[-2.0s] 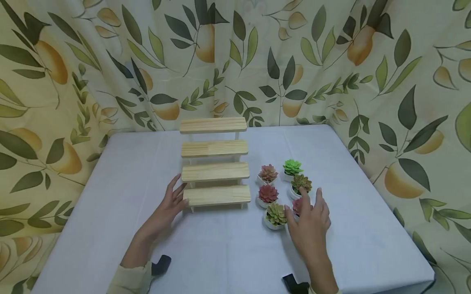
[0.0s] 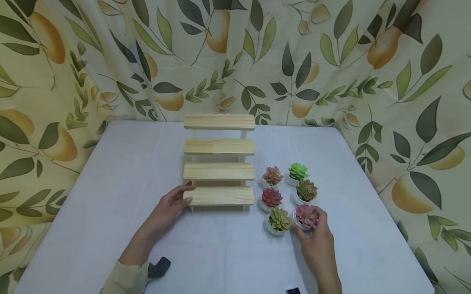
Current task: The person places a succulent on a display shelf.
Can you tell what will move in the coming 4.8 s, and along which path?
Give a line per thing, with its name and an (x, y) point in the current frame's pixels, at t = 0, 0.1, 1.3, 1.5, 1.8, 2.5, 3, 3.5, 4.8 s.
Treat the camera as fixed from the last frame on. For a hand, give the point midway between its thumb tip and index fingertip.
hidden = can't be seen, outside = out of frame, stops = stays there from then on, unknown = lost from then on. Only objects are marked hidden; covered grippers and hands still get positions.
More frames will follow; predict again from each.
pink succulent in round white pot: (305, 217) (306, 218) (292, 173) (285, 164) (271, 153) (237, 127) (214, 115) (205, 112) (205, 112)
right hand: (311, 216) (312, 216) (298, 173) (290, 164) (275, 153) (241, 127) (219, 116) (210, 112) (215, 115)

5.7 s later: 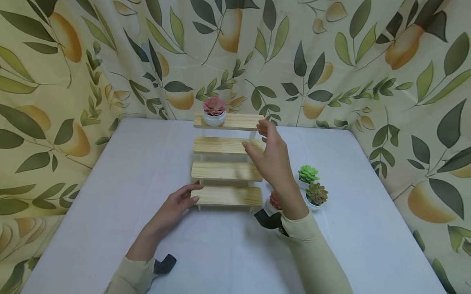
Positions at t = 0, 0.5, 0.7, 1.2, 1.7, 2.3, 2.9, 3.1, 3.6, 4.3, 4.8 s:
yellow-green succulent in round white pot: (285, 225) (285, 225) (285, 225) (285, 225) (285, 225) (287, 224) (286, 224) (285, 224) (287, 224) (297, 216) (297, 208)
right hand: (260, 132) (275, 158) (281, 170) (291, 190) (290, 208) (291, 220) (292, 225) (292, 225) (291, 224) (303, 217) (301, 208)

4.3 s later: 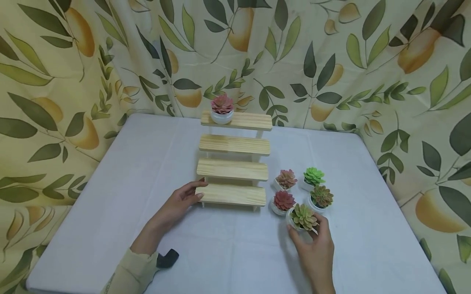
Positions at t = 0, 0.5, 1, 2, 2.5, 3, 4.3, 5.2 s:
yellow-green succulent in round white pot: (302, 218) (301, 210) (291, 197) (276, 176) (273, 160) (266, 147) (258, 123) (255, 114)
right hand: (307, 219) (305, 210) (296, 198) (281, 178) (279, 162) (273, 149) (263, 125) (261, 114)

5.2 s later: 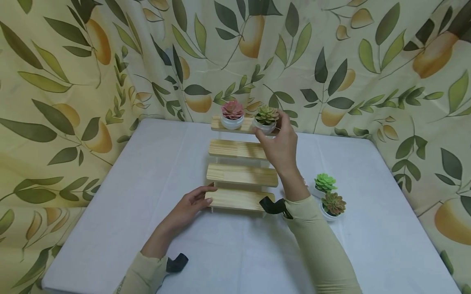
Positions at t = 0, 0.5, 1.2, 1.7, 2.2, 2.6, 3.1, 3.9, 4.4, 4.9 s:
dark red succulent in round white pot: (291, 210) (291, 210) (291, 210) (291, 210) (291, 210) (291, 210) (297, 210) (297, 209) (296, 209) (301, 203)
right hand: (272, 119) (271, 119) (277, 122) (298, 148) (301, 178) (301, 196) (298, 205) (299, 209) (300, 208) (303, 203)

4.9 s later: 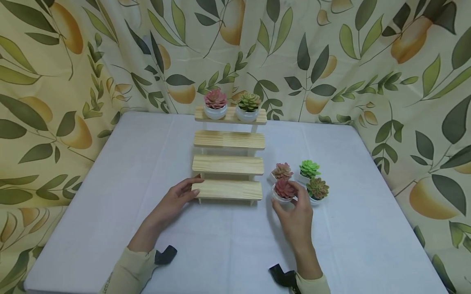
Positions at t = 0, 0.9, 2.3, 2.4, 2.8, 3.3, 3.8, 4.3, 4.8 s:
dark red succulent in round white pot: (284, 190) (272, 179) (231, 144) (231, 144) (223, 138) (218, 135) stops
right hand: (288, 190) (276, 178) (237, 145) (235, 143) (228, 137) (222, 135) (222, 133) (223, 133) (251, 142)

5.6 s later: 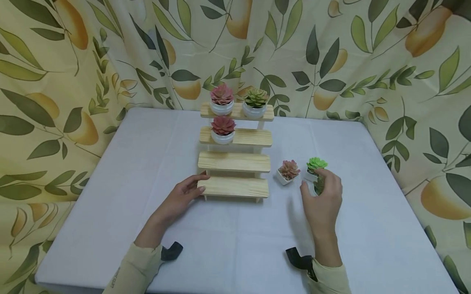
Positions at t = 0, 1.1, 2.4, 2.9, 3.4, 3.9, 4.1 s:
olive-brown succulent in round white pot: (319, 187) (323, 189) (323, 184) (312, 167) (296, 149) (275, 138) (270, 136)
right hand: (318, 176) (329, 187) (329, 182) (318, 167) (302, 149) (282, 138) (276, 135)

